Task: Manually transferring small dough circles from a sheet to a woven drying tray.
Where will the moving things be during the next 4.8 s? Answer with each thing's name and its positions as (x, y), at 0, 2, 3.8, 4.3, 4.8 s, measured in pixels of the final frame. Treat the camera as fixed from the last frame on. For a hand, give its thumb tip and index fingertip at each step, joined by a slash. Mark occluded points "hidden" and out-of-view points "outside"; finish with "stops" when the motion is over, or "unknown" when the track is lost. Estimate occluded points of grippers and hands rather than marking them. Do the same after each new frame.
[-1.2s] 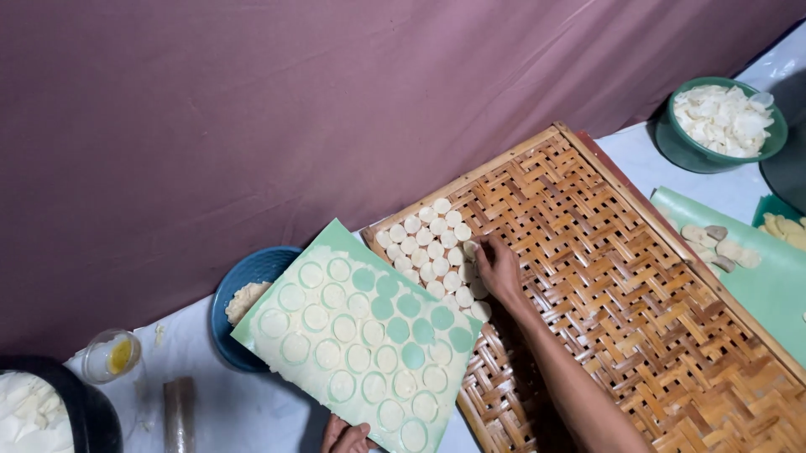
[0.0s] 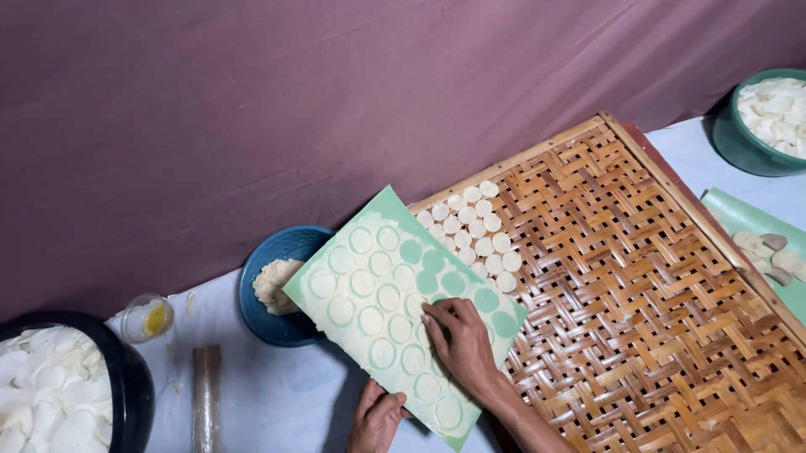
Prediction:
green sheet with cut dough: (403, 317) (403, 329) hidden hidden (423, 322)
small dough circle: (414, 306) (501, 195) stops
left hand: (399, 400)/(401, 369) (391, 426)/(390, 381) unknown
right hand: (424, 321)/(424, 308) (503, 193)/(511, 181) (519, 199)/(517, 195) (521, 186)/(523, 185) (478, 254)/(471, 241)

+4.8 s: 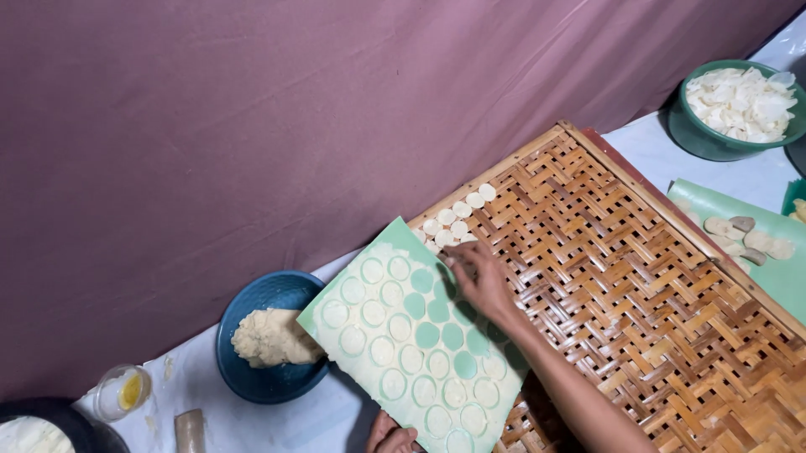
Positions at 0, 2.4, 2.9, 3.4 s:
green sheet with cut dough: (413, 340) hidden hidden (437, 357)
right hand: (455, 263)/(446, 251) (493, 187)/(492, 186) (494, 190)/(497, 190) (462, 256)/(455, 251)

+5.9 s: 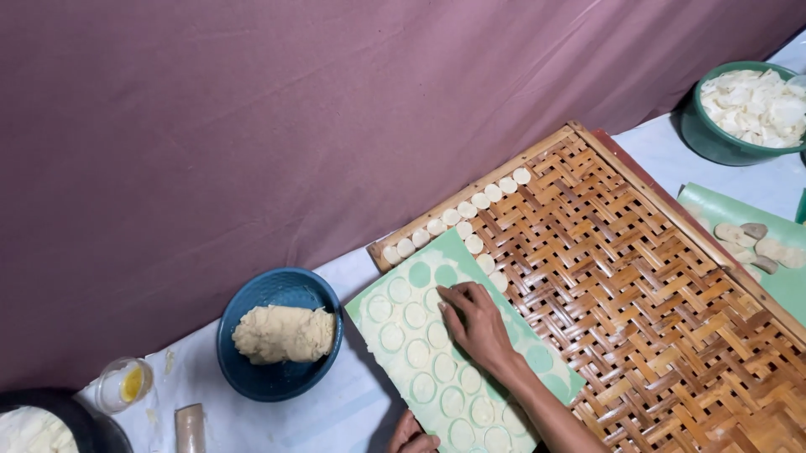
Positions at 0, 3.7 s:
small dough circle: (433, 299) (542, 170)
right hand: (444, 306)/(440, 292) (452, 281)/(452, 259)

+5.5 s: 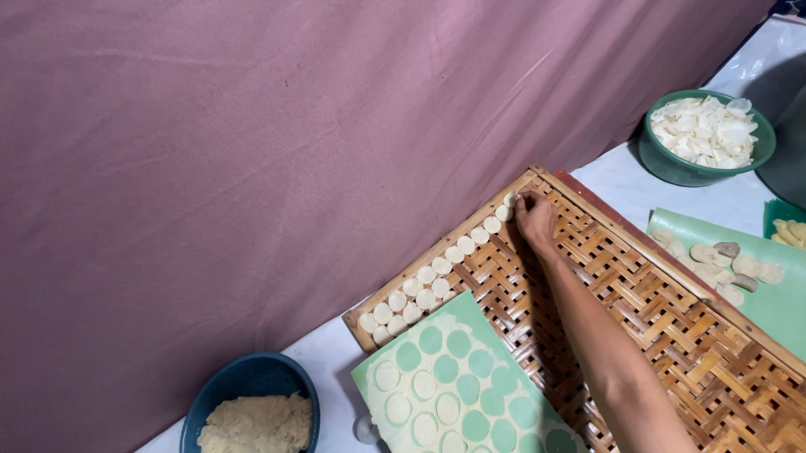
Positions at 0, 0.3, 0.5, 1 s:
right hand: (515, 201)/(514, 202) (521, 202)/(521, 202) (524, 200)/(522, 202) (458, 345)/(448, 335)

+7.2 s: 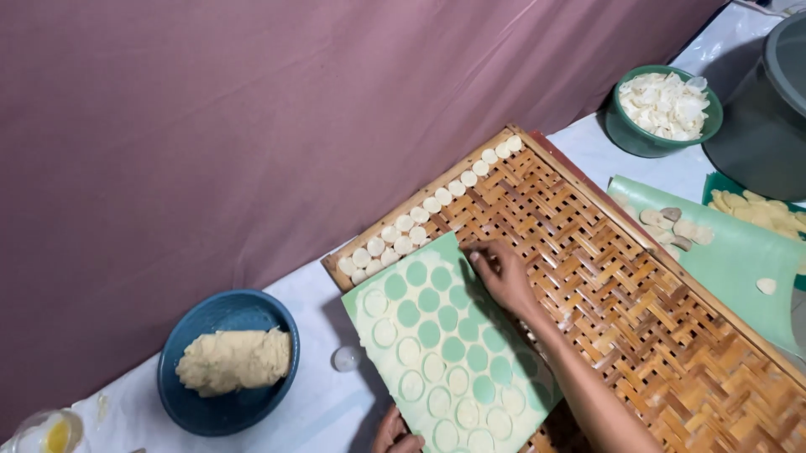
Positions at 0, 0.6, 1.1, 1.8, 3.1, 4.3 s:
green sheet with cut dough: (451, 350) (455, 375) (458, 390) (466, 384) (439, 385) (435, 401)
small dough circle: (384, 333) (361, 403) (371, 428) (386, 409) (412, 229) (401, 241)
small dough circle: hidden hidden hidden hidden (391, 388) (373, 404)
small dough circle: (375, 302) (377, 322) (381, 333) (382, 334) (356, 340) (349, 337)
left hand: (415, 445)/(418, 394) outside/(428, 431) outside/(426, 437) outside/(431, 440) outside/(396, 432) outside/(398, 432)
right hand: (475, 255)/(466, 249) (381, 400)/(383, 381) (381, 410)/(387, 398) (401, 399)/(409, 373) (423, 227)/(425, 218) (384, 416)/(382, 392)

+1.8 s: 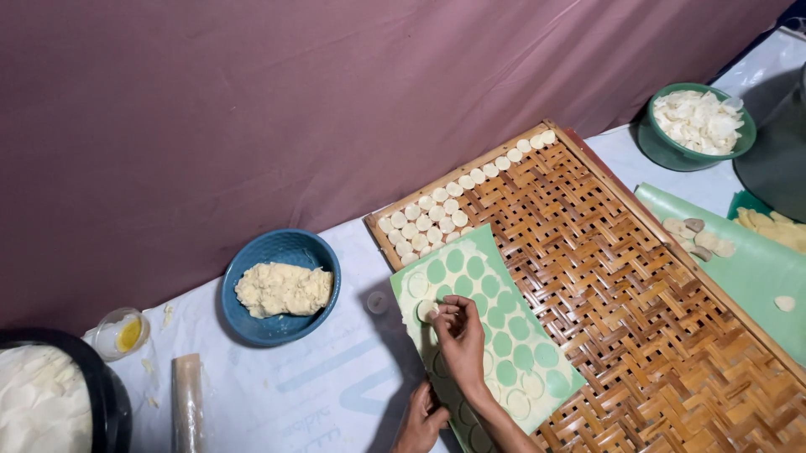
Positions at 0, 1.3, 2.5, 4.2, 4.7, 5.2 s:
green sheet with cut dough: (486, 337) (461, 338) (459, 338) hidden (462, 332) (470, 335)
small dough circle: (428, 311) (457, 197) (455, 191) hidden hidden hidden
small dough circle: hidden (418, 335) (411, 321) (486, 193) stops
small dough circle: (418, 284) (392, 290) (392, 276) hidden (399, 274) (399, 272)
left hand: (444, 414)/(448, 381) (414, 417)/(417, 371) (417, 404)/(423, 361) unknown
right hand: (435, 320)/(445, 301) (466, 200)/(469, 193) (420, 330)/(420, 314) (489, 190)/(493, 189) (484, 209)/(493, 194) (412, 287)/(404, 265)

